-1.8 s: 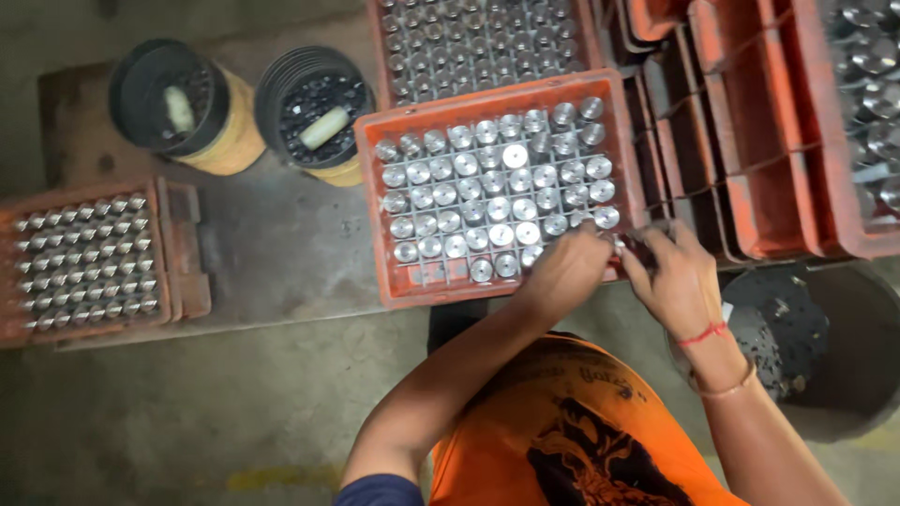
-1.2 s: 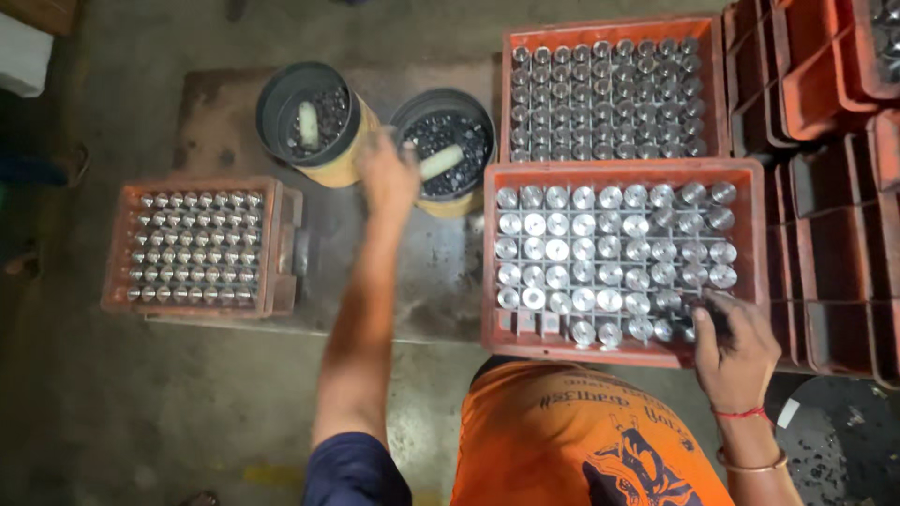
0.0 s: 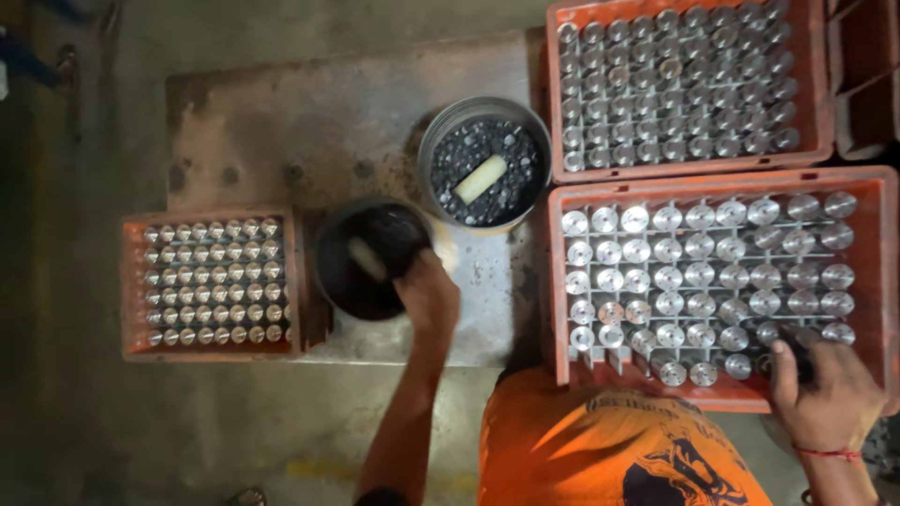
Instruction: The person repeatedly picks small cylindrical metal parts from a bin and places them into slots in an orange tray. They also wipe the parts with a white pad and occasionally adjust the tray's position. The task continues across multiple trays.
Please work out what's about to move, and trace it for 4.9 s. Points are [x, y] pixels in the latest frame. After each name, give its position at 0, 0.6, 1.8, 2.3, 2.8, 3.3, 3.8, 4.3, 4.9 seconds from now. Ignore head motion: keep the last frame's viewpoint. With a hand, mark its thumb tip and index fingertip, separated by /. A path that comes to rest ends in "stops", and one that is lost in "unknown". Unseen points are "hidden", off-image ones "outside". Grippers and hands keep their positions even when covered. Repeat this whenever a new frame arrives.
dark round tin with yellow sides, holding small discs: [377, 257] [449, 294] [476, 316] stops
handful of small dark metal discs: hidden hidden hidden hidden hidden [462, 300] [470, 310] [528, 377] [540, 409]
left hand: [435, 265]/[433, 264] [494, 277]/[475, 245] [521, 288]/[511, 260] [513, 270]/[510, 266] [477, 286]/[478, 281] [452, 279]/[466, 277] [466, 279]/[475, 278] [525, 350]/[533, 344] [558, 410]/[563, 410]
right hand: [787, 349]/[798, 346] [789, 339]/[794, 335] [783, 339]/[793, 333] [785, 337]/[793, 331] [746, 334]/[756, 322] [633, 331]/[633, 318] [597, 330]/[593, 313] [534, 362]/[528, 353] [570, 223]/[571, 217]

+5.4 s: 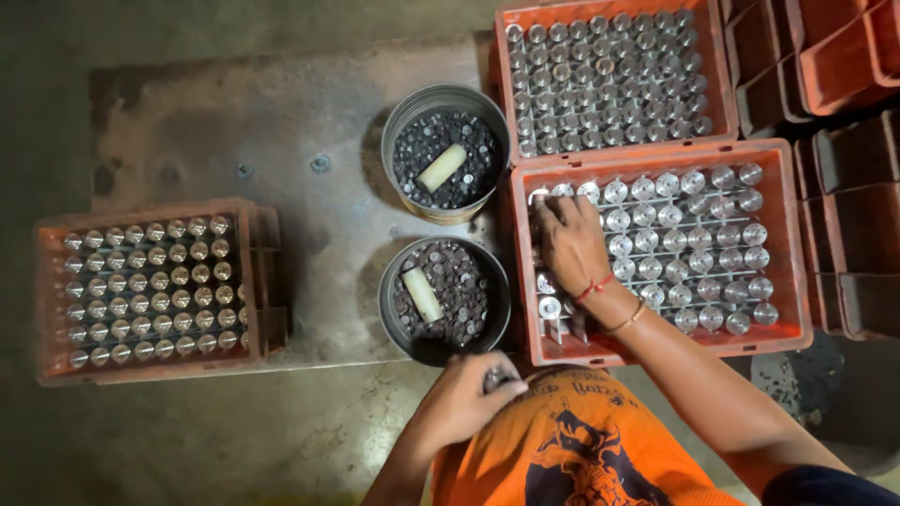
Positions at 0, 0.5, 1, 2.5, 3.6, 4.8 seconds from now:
handful of small dark metal discs: [495, 378] [502, 343] [504, 348] [493, 352] [502, 356] [498, 368]
left hand: [520, 388]/[513, 383] [506, 322]/[510, 334] [518, 323]/[523, 341] [516, 335]/[517, 345] [512, 355]/[506, 347] [514, 365]/[516, 361]
right hand: [544, 223]/[537, 196] [522, 345]/[516, 326] [538, 294]/[527, 295] [541, 296]/[533, 296] [521, 364]/[514, 347] [644, 320]/[639, 291]

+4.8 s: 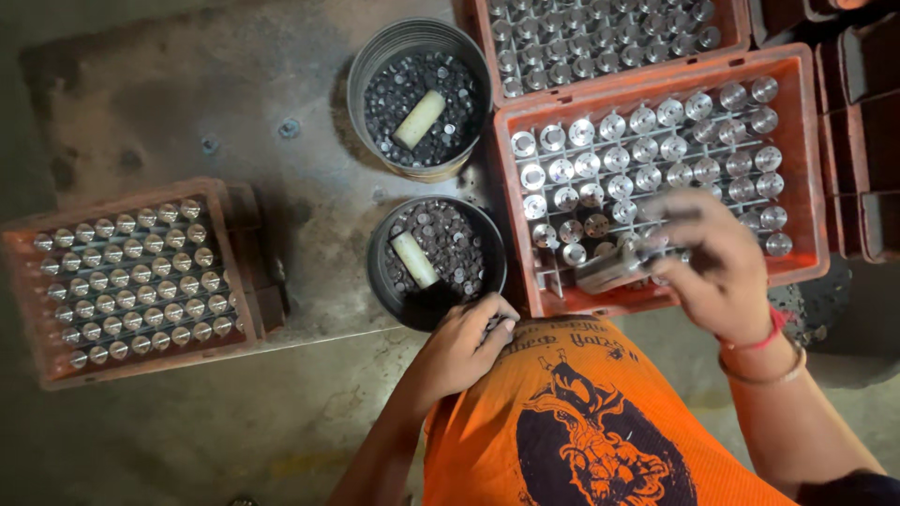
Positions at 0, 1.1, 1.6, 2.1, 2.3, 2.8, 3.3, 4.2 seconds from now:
handful of small dark metal discs: [495, 326] [503, 326] [505, 328] [505, 329] [499, 331] [500, 328] [494, 322] [492, 344]
left hand: [512, 322]/[513, 318] [513, 324]/[516, 313] [517, 322]/[517, 315] [516, 326]/[518, 318] [512, 326]/[519, 320] [510, 325]/[510, 318] [507, 320]/[506, 308] [508, 337]/[501, 336]
right hand: [647, 264]/[640, 232] [562, 260]/[559, 247] [561, 249]/[558, 247] [559, 252]/[555, 239] [559, 222]/[563, 214] [535, 211]/[535, 200] [548, 244]/[539, 215] [549, 264]/[537, 239]

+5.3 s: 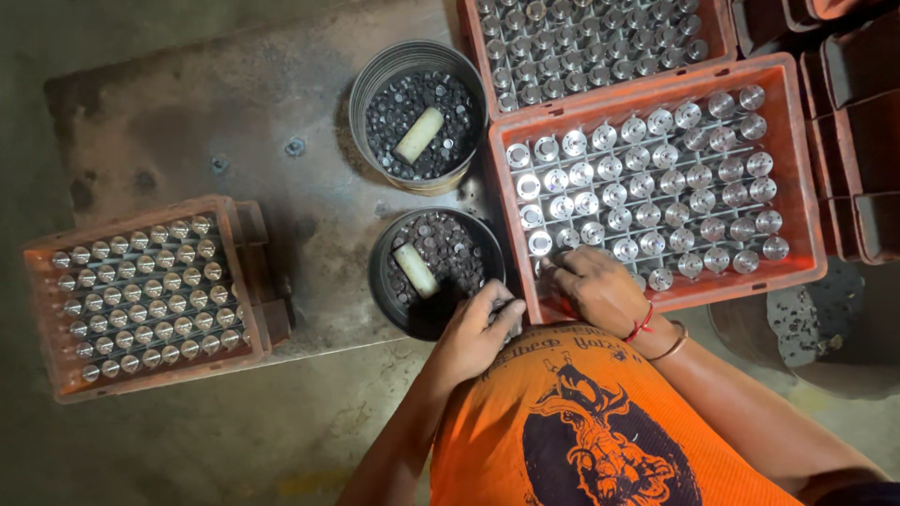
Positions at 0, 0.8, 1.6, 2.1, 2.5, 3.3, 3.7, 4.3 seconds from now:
handful of small dark metal discs: [502, 315] [524, 335] [516, 348] [526, 308] [519, 310] [520, 335] [519, 316] [526, 316]
left hand: [523, 300]/[516, 307] [536, 306]/[542, 321] [535, 337]/[527, 339] [526, 293]/[516, 296] [518, 297]/[510, 294] [525, 326]/[526, 326] [530, 313]/[526, 309] [534, 312]/[512, 254]
right hand: [562, 287]/[548, 266] [541, 337]/[547, 316] [554, 202]/[552, 185] [544, 318]/[539, 304] [544, 318]/[528, 303] [559, 215]/[549, 203] [537, 298]/[534, 283] [540, 313]/[543, 301]

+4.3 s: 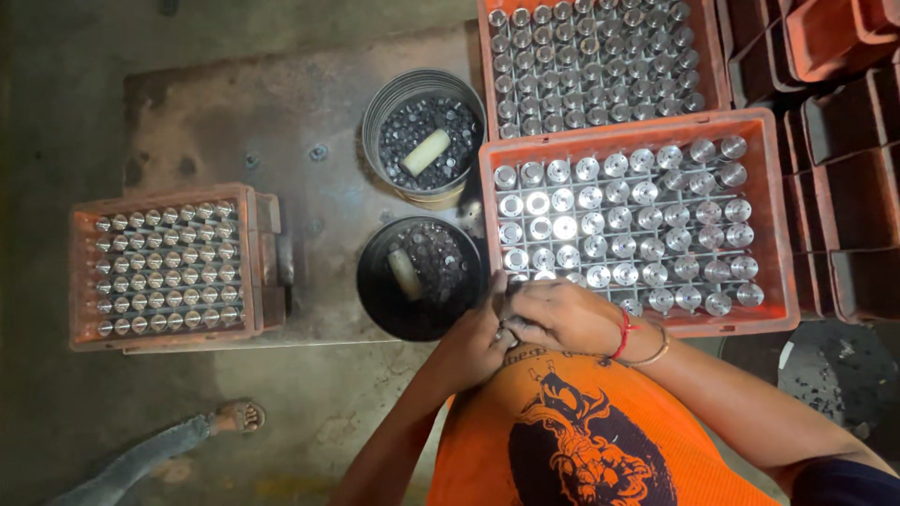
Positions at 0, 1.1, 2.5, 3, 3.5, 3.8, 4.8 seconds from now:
left hand: [512, 330]/[499, 272] [508, 320]/[507, 323] [506, 324]/[503, 324] [527, 315]/[519, 318] [511, 323]/[518, 316] [512, 314]/[522, 319] [525, 299]/[531, 317]
right hand: [513, 328]/[517, 317] [551, 283]/[548, 270] [541, 308]/[535, 291] [570, 281]/[559, 286] [566, 293]/[558, 279] [569, 315]/[559, 295] [546, 247]/[551, 242]

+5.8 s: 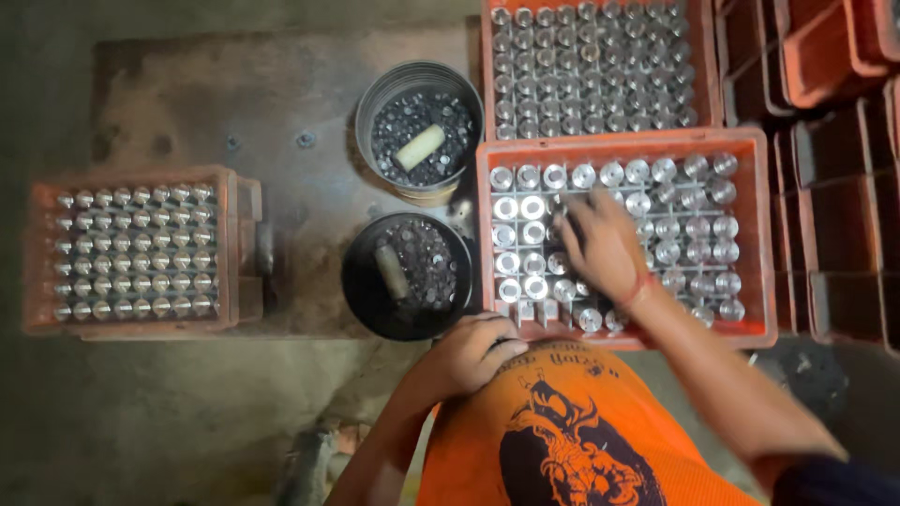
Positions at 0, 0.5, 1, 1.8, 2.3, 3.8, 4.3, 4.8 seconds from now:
handful of small dark metal discs: [499, 344] [491, 334] [486, 352] [503, 329] [484, 336] [522, 337] [504, 330] [505, 332]
left hand: [519, 341]/[516, 337] [499, 310]/[499, 320] [494, 347]/[489, 348] [516, 309]/[509, 333] [489, 328]/[502, 331] [543, 336]/[540, 345] [530, 337]/[522, 342] [530, 339]/[527, 341]
right hand: [561, 219]/[564, 199] [502, 334]/[497, 316] [573, 214]/[564, 202] [520, 328]/[517, 324] [561, 249]/[556, 239] [563, 311]/[566, 302] [575, 297]/[568, 271] [565, 281]/[572, 266]

